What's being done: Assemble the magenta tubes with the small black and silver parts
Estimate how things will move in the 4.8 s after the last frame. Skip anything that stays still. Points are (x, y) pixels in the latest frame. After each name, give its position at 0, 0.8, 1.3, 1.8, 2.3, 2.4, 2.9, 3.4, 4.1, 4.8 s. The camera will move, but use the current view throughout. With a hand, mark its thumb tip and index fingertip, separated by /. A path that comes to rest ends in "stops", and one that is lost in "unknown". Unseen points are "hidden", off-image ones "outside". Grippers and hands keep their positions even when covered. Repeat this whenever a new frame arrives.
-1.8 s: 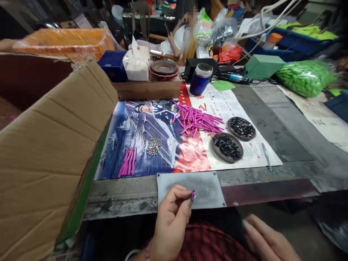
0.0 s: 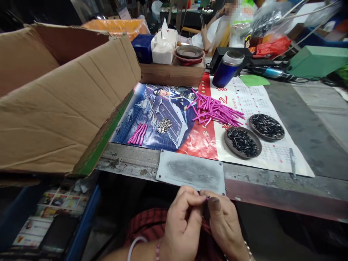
magenta tube with black tip: (208, 198) (201, 192) (202, 194) (207, 199) (204, 199) (204, 197) (201, 193) (201, 195) (200, 195) (198, 195)
left hand: (199, 204)/(207, 208) (194, 198)/(200, 199) (196, 199)/(201, 203) (202, 205)/(203, 214) (197, 203)/(203, 203) (196, 203)/(203, 203) (195, 197)/(202, 197) (195, 201)/(199, 206) (198, 202)/(202, 205) (192, 199)/(198, 199)
right hand: (212, 195)/(209, 218) (200, 193)/(201, 198) (202, 197)/(199, 201) (209, 197)/(206, 205) (209, 197)/(206, 218) (203, 195)/(203, 217) (204, 196)/(201, 197) (201, 197)/(201, 207) (204, 192)/(204, 210) (198, 200)/(194, 198)

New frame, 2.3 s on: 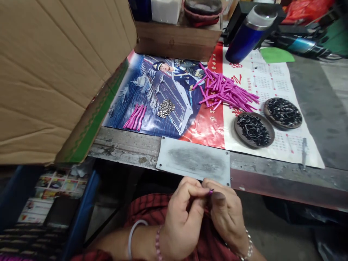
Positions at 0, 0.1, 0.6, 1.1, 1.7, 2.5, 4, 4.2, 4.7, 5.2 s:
magenta tube with black tip: (210, 192) (210, 190) (207, 186) (206, 187) (205, 187) (203, 187) (198, 185) (198, 187) (197, 184) (196, 182)
small silver part: hidden hidden (209, 188) hidden hidden (205, 190) hidden (200, 189) hidden hidden
left hand: (201, 196)/(209, 197) (200, 195)/(209, 197) (200, 189)/(208, 190) (199, 193)/(204, 199) (202, 194)/(208, 198) (196, 191)/(203, 193) (191, 190)/(196, 193) (191, 190)/(196, 190) stops
right hand: (219, 193)/(211, 211) (210, 189)/(208, 209) (210, 188)/(207, 189) (206, 189)/(206, 200) (210, 185)/(208, 202) (203, 192)/(198, 190) (197, 185)/(196, 196) (193, 186)/(194, 193) (200, 180)/(201, 203) (195, 182)/(199, 199)

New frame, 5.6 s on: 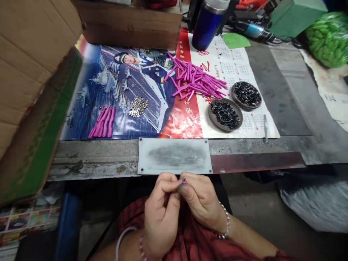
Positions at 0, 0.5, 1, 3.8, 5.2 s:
magenta tube with black tip: (183, 182) (182, 184) (182, 186) (188, 179) (176, 176)
small silver part: hidden (184, 185) (183, 188) hidden (187, 176)
left hand: (177, 190)/(183, 190) (177, 189)/(182, 189) (175, 193)/(180, 196) (187, 188)/(183, 185) (175, 179)/(178, 176)
right hand: (182, 187)/(186, 201) (180, 188)/(181, 197) (176, 190)/(180, 195) (192, 186)/(188, 191) (190, 177)/(183, 174)

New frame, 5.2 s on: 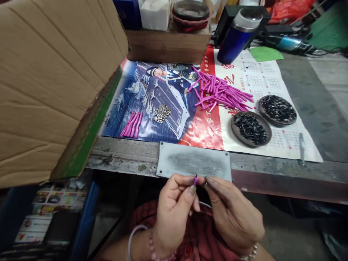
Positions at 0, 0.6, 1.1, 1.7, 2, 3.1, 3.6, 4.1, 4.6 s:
magenta tube with black tip: (195, 181) (193, 183) (197, 186) (199, 187) (199, 188) (198, 202) (192, 195) hidden hidden
small silver part: (206, 183) (205, 182) (201, 189) (201, 190) (201, 189) hidden (194, 198) hidden hidden
left hand: (194, 184)/(196, 182) (193, 186)/(195, 186) (196, 190)/(196, 189) (196, 193)/(199, 195) (194, 195)/(199, 197) (192, 206)/(199, 208) (188, 198)/(188, 194) unknown
right hand: (210, 186)/(202, 181) (205, 185)/(204, 180) (202, 189)/(202, 190) (201, 191)/(202, 194) (201, 189)/(201, 193) (204, 189)/(207, 214) unknown

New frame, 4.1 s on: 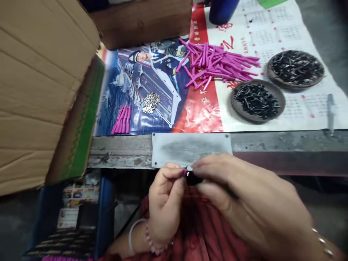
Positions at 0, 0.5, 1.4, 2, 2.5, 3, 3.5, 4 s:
right hand: (192, 187)/(187, 192) (197, 176)/(205, 193) (190, 179)/(191, 194) (188, 185)/(196, 203) (194, 180)/(202, 200) (193, 176)/(200, 199) (192, 192)/(193, 190) (193, 184)/(191, 188)

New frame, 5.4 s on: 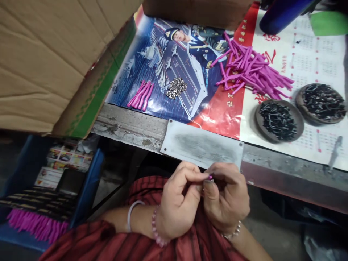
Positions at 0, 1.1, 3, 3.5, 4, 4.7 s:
magenta tube with black tip: (210, 178) (211, 181) hidden hidden (235, 172) (227, 178)
right hand: (209, 180)/(207, 180) (217, 168)/(213, 159) unknown

